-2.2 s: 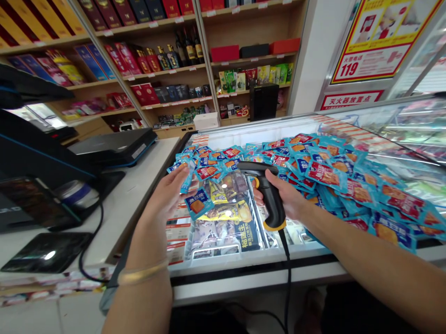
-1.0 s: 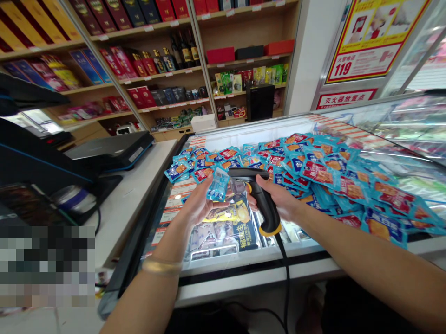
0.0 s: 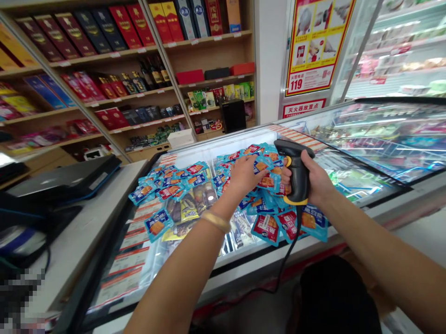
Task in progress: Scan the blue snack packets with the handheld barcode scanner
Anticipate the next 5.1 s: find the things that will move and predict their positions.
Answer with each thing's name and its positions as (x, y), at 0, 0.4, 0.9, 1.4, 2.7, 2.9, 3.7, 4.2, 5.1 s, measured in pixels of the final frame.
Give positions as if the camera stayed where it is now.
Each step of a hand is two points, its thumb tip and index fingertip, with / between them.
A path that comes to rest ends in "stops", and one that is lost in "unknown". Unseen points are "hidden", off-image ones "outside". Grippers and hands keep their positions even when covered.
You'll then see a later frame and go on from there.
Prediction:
black and yellow barcode scanner: (298, 170) (258, 180) (214, 204) (216, 209) (214, 211) (213, 213) (263, 172) (292, 171) (217, 186)
blue snack packet: (158, 224) (158, 221) (159, 218) (160, 216) (176, 205) (176, 207) (212, 173) hidden hidden
left hand: (267, 171)/(259, 156) (192, 179)/(179, 170) (177, 228)/(159, 214) (175, 208)/(165, 197) (181, 204)/(181, 209) (183, 204)/(183, 209) (219, 170)/(221, 165) (247, 169)/(246, 159) (200, 177)/(199, 168)
right hand: (301, 149)/(290, 167) (255, 158)/(247, 174) (205, 185)/(206, 201) (206, 190)/(206, 205) (204, 192)/(204, 207) (203, 193)/(204, 208) (263, 148)/(254, 165) (295, 149)/(284, 164) (211, 168)/(212, 182)

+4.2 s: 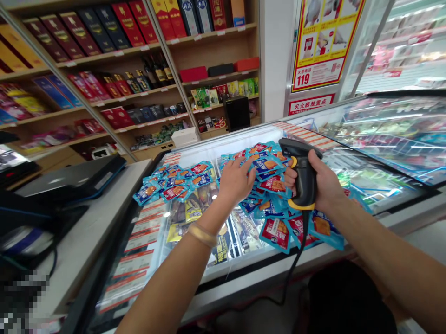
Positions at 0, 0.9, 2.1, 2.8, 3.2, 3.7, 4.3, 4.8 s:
black and yellow barcode scanner: (304, 172) (222, 187) (226, 199) (226, 203) (240, 184) (293, 174) (237, 185) (225, 200)
blue snack packet: hidden (200, 173) (190, 189) (195, 189) (211, 171) (261, 166) hidden hidden
left hand: (254, 169)/(252, 159) (204, 176)/(203, 167) (183, 189)/(198, 186) (189, 188)/(200, 188) (211, 176)/(212, 169) (269, 169)/(266, 157) (207, 202)/(202, 191) (200, 203)/(195, 183)
right hand: (307, 148)/(295, 165) (217, 168)/(217, 183) (220, 180)/(216, 193) (218, 182)/(218, 199) (236, 162)/(230, 179) (294, 150)/(283, 167) (229, 164)/(228, 180) (217, 180)/(218, 197)

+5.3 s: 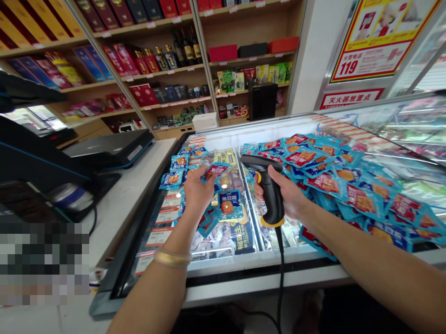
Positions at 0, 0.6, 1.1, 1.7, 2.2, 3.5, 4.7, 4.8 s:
black and yellow barcode scanner: (270, 188) (271, 188) (270, 192) (274, 186) (362, 169) (271, 188) (269, 196) (268, 196)
blue snack packet with red label: (216, 172) (223, 174) (226, 170) (234, 166) (309, 148) hidden hidden hidden
blue snack packet: (230, 204) (230, 204) (230, 204) (230, 204) (230, 204) (226, 186) (224, 175) (224, 175)
left hand: (215, 175)/(214, 169) (214, 177)/(224, 171) (223, 181)/(221, 168) (227, 173)/(227, 164) (288, 153)/(290, 143) (234, 194)/(228, 174) (224, 183)/(226, 186) (223, 183)/(226, 186)
right hand: (267, 165)/(258, 182) (269, 165)/(258, 182) (265, 170)/(255, 186) (273, 161)/(261, 180) (373, 139)/(345, 160) (268, 166)/(258, 184) (263, 173)/(255, 192) (264, 173)/(254, 191)

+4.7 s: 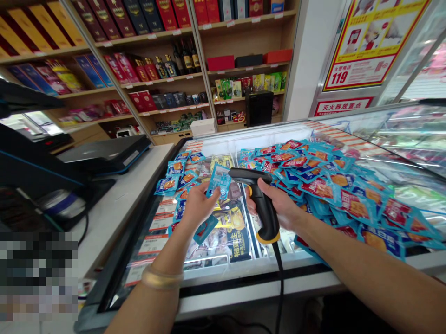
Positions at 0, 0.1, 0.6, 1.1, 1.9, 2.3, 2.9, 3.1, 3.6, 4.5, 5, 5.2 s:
black and yellow barcode scanner: (263, 201) (263, 202) (291, 182) (377, 175) (268, 195) (258, 198) (260, 196) (261, 196) (257, 205) (293, 180) (377, 177) (370, 177)
blue snack packet: (220, 181) (220, 180) (232, 168) (316, 159) hidden hidden hidden hidden hidden hidden hidden hidden
blue snack packet: hidden hidden hidden (205, 187) (205, 187) (205, 187) (208, 182) (194, 171) (203, 171) (235, 164) (316, 151) hidden
blue snack packet with red label: (177, 229) (177, 229) (177, 229) (177, 229) (192, 226) (195, 221) (199, 212) stops
blue snack packet with red label: (206, 229) (206, 229) hidden hidden (207, 226) (211, 207) (215, 207) (215, 207) (215, 207) hidden hidden hidden
left hand: (219, 188)/(222, 192) (219, 188)/(222, 192) (231, 172)/(234, 163) (299, 162)/(303, 151) (201, 239)/(201, 205) (218, 213)/(211, 190) (208, 180)/(208, 180) (191, 169)/(198, 173) (198, 169)/(205, 174) (231, 165)/(235, 163) (308, 161)/(307, 153) (294, 158)/(293, 143)
right hand: (258, 178)/(250, 197) (258, 179)/(249, 196) (290, 154)/(274, 172) (388, 146)/(361, 166) (261, 168)/(254, 187) (254, 173)/(248, 191) (255, 172)/(247, 190) (256, 172)/(249, 190) (247, 181)/(243, 198) (291, 152)/(277, 171) (383, 151)/(361, 169) (375, 150)/(356, 170)

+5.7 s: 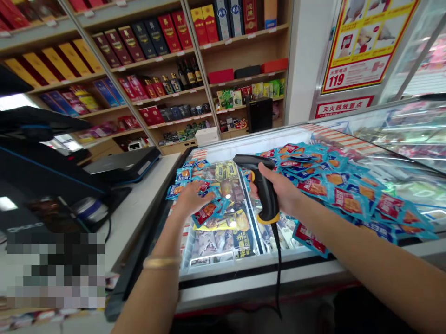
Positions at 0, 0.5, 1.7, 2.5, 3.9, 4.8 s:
black and yellow barcode scanner: (266, 186) (256, 201) (256, 205) (315, 183) (255, 201) (254, 206)
blue snack packet: (208, 193) (205, 192) (214, 187) (268, 166) hidden hidden
blue snack packet with red label: (205, 213) (205, 213) (205, 213) (205, 213) (204, 192) (215, 192)
left hand: (212, 195)/(206, 184) (214, 196)/(207, 187) (209, 179)/(222, 185) (269, 163)/(266, 172) (202, 179)/(214, 185) (214, 184)/(224, 191)
right hand: (257, 162)/(253, 181) (249, 179)/(244, 196) (248, 183)/(244, 200) (316, 159)/(302, 176) (247, 180)/(244, 194) (245, 184)/(242, 201)

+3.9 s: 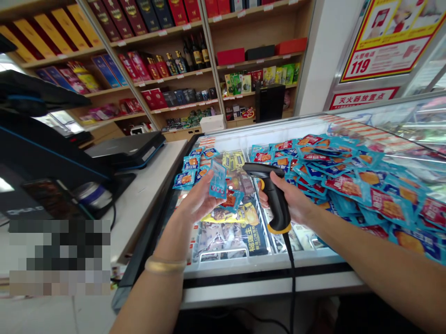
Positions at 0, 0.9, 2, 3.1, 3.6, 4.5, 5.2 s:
black and yellow barcode scanner: (276, 196) (276, 202) (364, 172) (279, 192) (279, 193) (276, 199) (280, 193)
blue snack packet with red label: (218, 183) (230, 184) (291, 152) hidden hidden hidden hidden
blue snack packet with red label: (214, 182) (214, 182) (214, 182) (220, 183) (215, 181) (220, 170) (227, 167)
left hand: (214, 168)/(226, 175) (227, 174)/(237, 182) (285, 145)/(283, 160) (225, 186)/(213, 175) (218, 182)/(213, 179) (213, 166)/(217, 175) (224, 163)/(222, 178)
right hand: (268, 172)/(262, 188) (269, 177)/(261, 195) (371, 142)/(344, 159) (272, 168)/(264, 185) (273, 168)/(266, 187) (266, 175)/(260, 194) (275, 168)/(265, 187)

